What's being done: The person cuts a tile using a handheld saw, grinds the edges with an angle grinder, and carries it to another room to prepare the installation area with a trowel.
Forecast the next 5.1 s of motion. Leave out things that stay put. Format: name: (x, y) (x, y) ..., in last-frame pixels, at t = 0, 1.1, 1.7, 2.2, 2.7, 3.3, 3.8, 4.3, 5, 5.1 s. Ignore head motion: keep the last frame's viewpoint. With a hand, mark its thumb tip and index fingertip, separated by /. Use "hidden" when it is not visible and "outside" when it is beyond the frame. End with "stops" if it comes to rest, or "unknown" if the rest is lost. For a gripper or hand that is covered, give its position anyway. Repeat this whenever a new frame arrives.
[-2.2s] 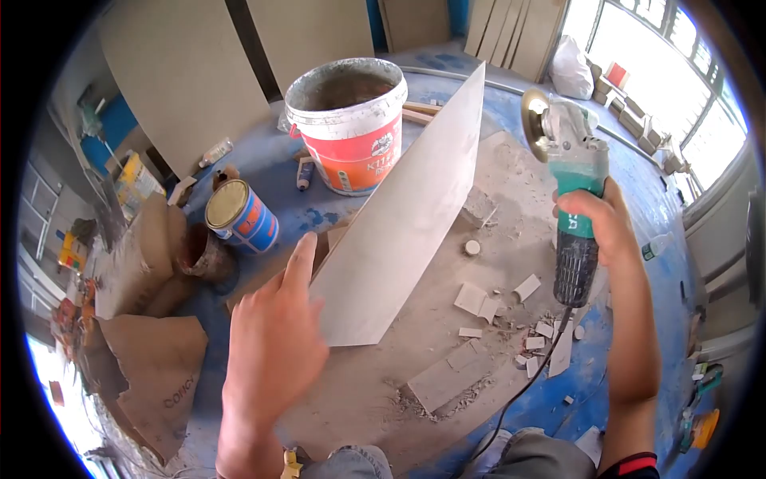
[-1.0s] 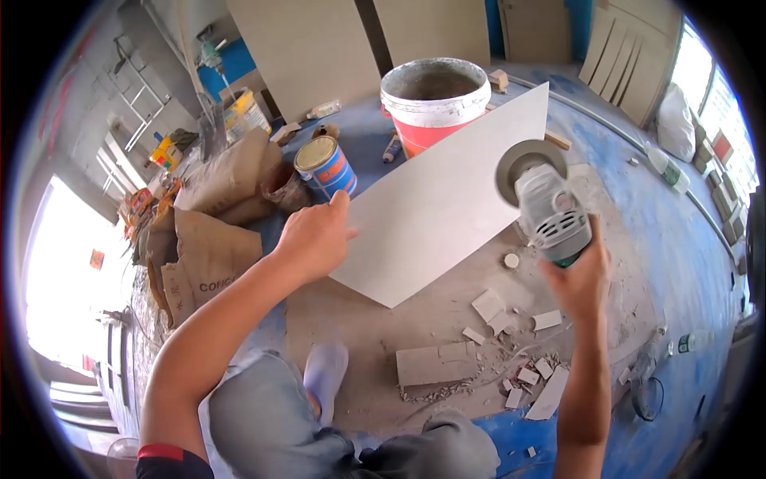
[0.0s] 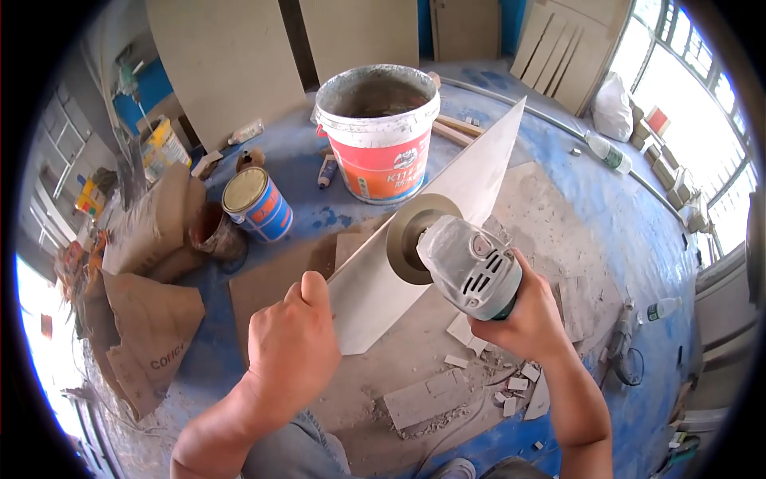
large pale tile with ribbed back: (440, 198) (424, 238) (431, 232) (441, 226) (442, 224) (443, 221) (429, 247) (364, 283) (348, 287) (343, 288)
green and silver angle grinder: (479, 275) (519, 218) (539, 199) (555, 188) (563, 178) (553, 195) (541, 234) (579, 356) (379, 421) (362, 420)
right hand: (478, 318)/(489, 267) (515, 250)/(517, 212) (531, 222)/(533, 193) (547, 201)/(548, 185) (555, 183)/(554, 172) (543, 218)/(542, 194) (532, 277)/(533, 226) (557, 407)/(568, 336) (370, 477)/(401, 397) (350, 478)/(389, 392)

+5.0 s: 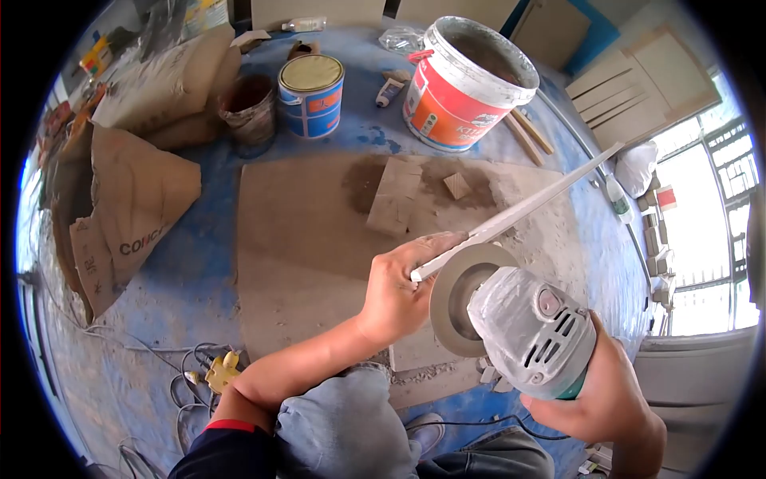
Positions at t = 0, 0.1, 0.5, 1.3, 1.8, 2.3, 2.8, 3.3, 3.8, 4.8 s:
large pale tile with ribbed back: (509, 218) (507, 218) (502, 217) (501, 216) (498, 210) (501, 216) (492, 218) (516, 205) (510, 213) (515, 207)
green and silver angle grinder: (539, 347) (530, 346) (529, 341) (530, 339) (566, 305) (531, 341) (586, 285) (543, 327) (598, 271) (606, 260)
left hand: (455, 269)/(458, 243) (458, 275)/(457, 241) (456, 277)/(456, 239) (452, 271)/(455, 239) (426, 274)/(455, 237) (448, 278)/(459, 239) (424, 274)/(457, 235) (434, 269)/(458, 239) (448, 260)/(451, 241) (448, 260)/(451, 239)
right hand: (532, 403)/(555, 327) (524, 406)/(550, 321) (522, 402)/(547, 316) (530, 395)/(551, 312) (556, 356)/(570, 279) (532, 395)/(557, 308) (575, 335)/(585, 261) (550, 385)/(568, 308) (591, 317)/(601, 249) (601, 306)/(604, 244)

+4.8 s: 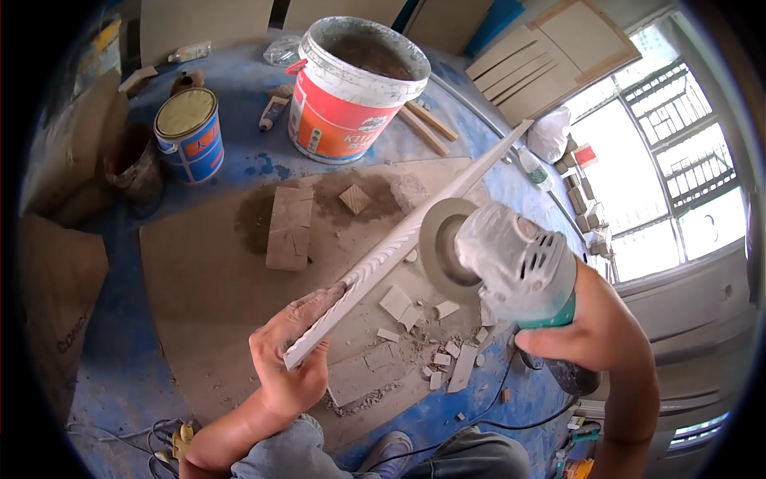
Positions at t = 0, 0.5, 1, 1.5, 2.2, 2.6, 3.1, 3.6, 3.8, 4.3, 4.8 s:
large pale tile with ribbed back: (401, 239) (404, 238) (404, 238) (411, 231) (413, 230) (426, 224) (429, 223) (437, 220) (461, 222) (474, 206) (481, 213)
green and silver angle grinder: (527, 281) (549, 250) (521, 283) (556, 244) (566, 228) (575, 213) (566, 239) (578, 211) (596, 228) (620, 207) (622, 205)
left hand: (334, 319)/(331, 296) (332, 320)/(330, 297) (330, 325)/(332, 297) (334, 321)/(331, 296) (334, 318)/(332, 296) (330, 322)/(333, 300) (333, 322)/(331, 301) (335, 325)/(333, 302) (333, 343)/(335, 303) (370, 294)/(374, 243) (391, 318)/(395, 293)
right hand: (527, 340)/(521, 259) (546, 301)/(534, 243) (528, 343)/(525, 267) (552, 286)/(541, 225) (559, 248)/(553, 217) (567, 219)/(562, 203) (561, 265)/(551, 224) (569, 225)/(564, 208) (589, 232)/(584, 221) (614, 205)/(611, 199) (621, 213)/(621, 186)

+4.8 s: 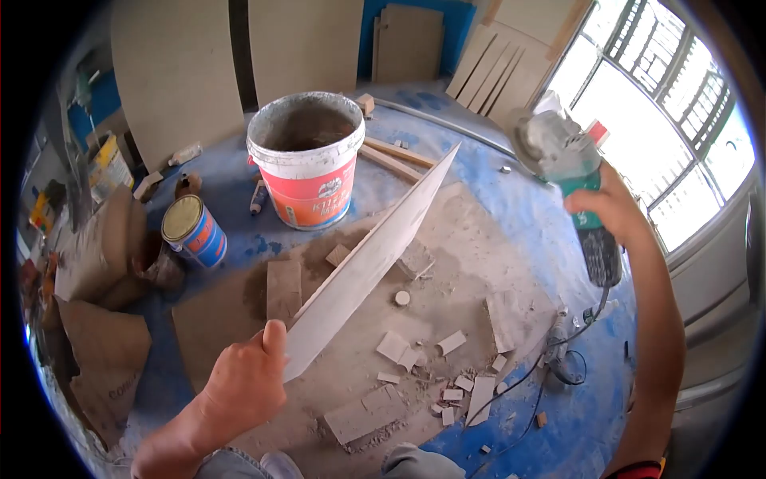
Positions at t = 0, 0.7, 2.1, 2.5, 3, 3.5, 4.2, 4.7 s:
green and silver angle grinder: (578, 186) (492, 260) (532, 200) (532, 197) (528, 194) (522, 195) (523, 202) (508, 222)
left hand: (282, 365)/(273, 347) (282, 381)/(283, 351) (284, 377)/(285, 350) (283, 378)/(286, 354) (283, 376)/(286, 353) (281, 379)/(285, 353) stops
right hand: (574, 198)/(573, 161) (502, 301)/(491, 233) (527, 214)/(522, 191) (528, 212)/(522, 187) (525, 210)/(519, 187) (518, 218)/(511, 190) (517, 225)/(510, 197) (510, 251)/(497, 213)

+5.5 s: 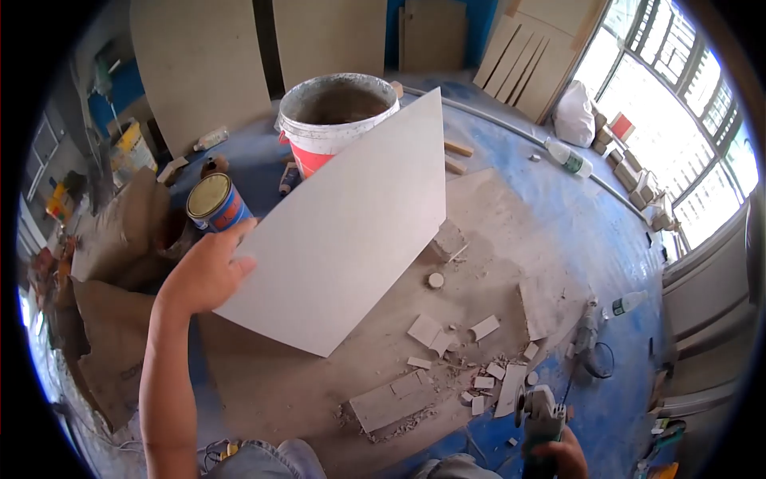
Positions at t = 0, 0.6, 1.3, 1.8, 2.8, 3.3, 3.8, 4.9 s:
large pale tile with ribbed back: (347, 228) (345, 244) (351, 257) (407, 274) (429, 345) (430, 345) (422, 338) (422, 338)
green and silver angle grinder: (541, 433) (540, 428) (537, 441) (584, 446) (576, 457) (562, 455) (558, 440) (348, 409)
left hand: (247, 266)/(248, 224) (223, 300)/(241, 258) (251, 342)/(247, 290) (308, 402)/(324, 346) (433, 457)/(456, 443) (425, 451)/(446, 441) (418, 449)/(441, 438) (364, 445)/(365, 413)
right hand: (542, 449)/(532, 428) (536, 442)/(527, 427) (538, 456)/(534, 434) (589, 459)/(583, 432) (577, 464)/(580, 443) (560, 461)/(560, 445) (563, 443)/(552, 428) (366, 414)/(356, 389)

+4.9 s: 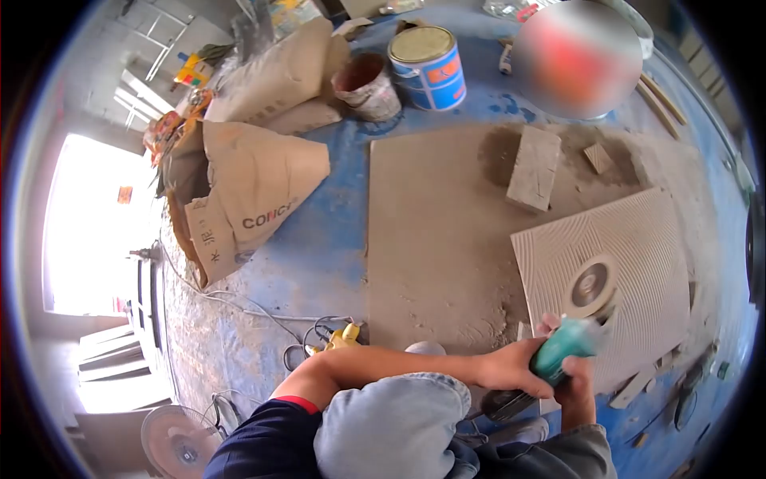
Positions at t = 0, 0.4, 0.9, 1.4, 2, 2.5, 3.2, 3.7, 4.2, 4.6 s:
green and silver angle grinder: (563, 347) (446, 258) (411, 253) (412, 248) (428, 250) stops
left hand: (546, 394)/(550, 352) (460, 291)/(445, 269) (426, 265)/(411, 253) (427, 266)/(397, 252) (485, 284)/(481, 248) (498, 352)/(527, 326) (520, 265)/(526, 262) (510, 337)/(520, 306) (508, 261)/(506, 267) (591, 291)/(596, 244)
right hand: (570, 359)/(559, 321) (597, 342)/(617, 325) (656, 312)/(676, 308) (660, 361)/(668, 365) (628, 360)/(641, 370) stops

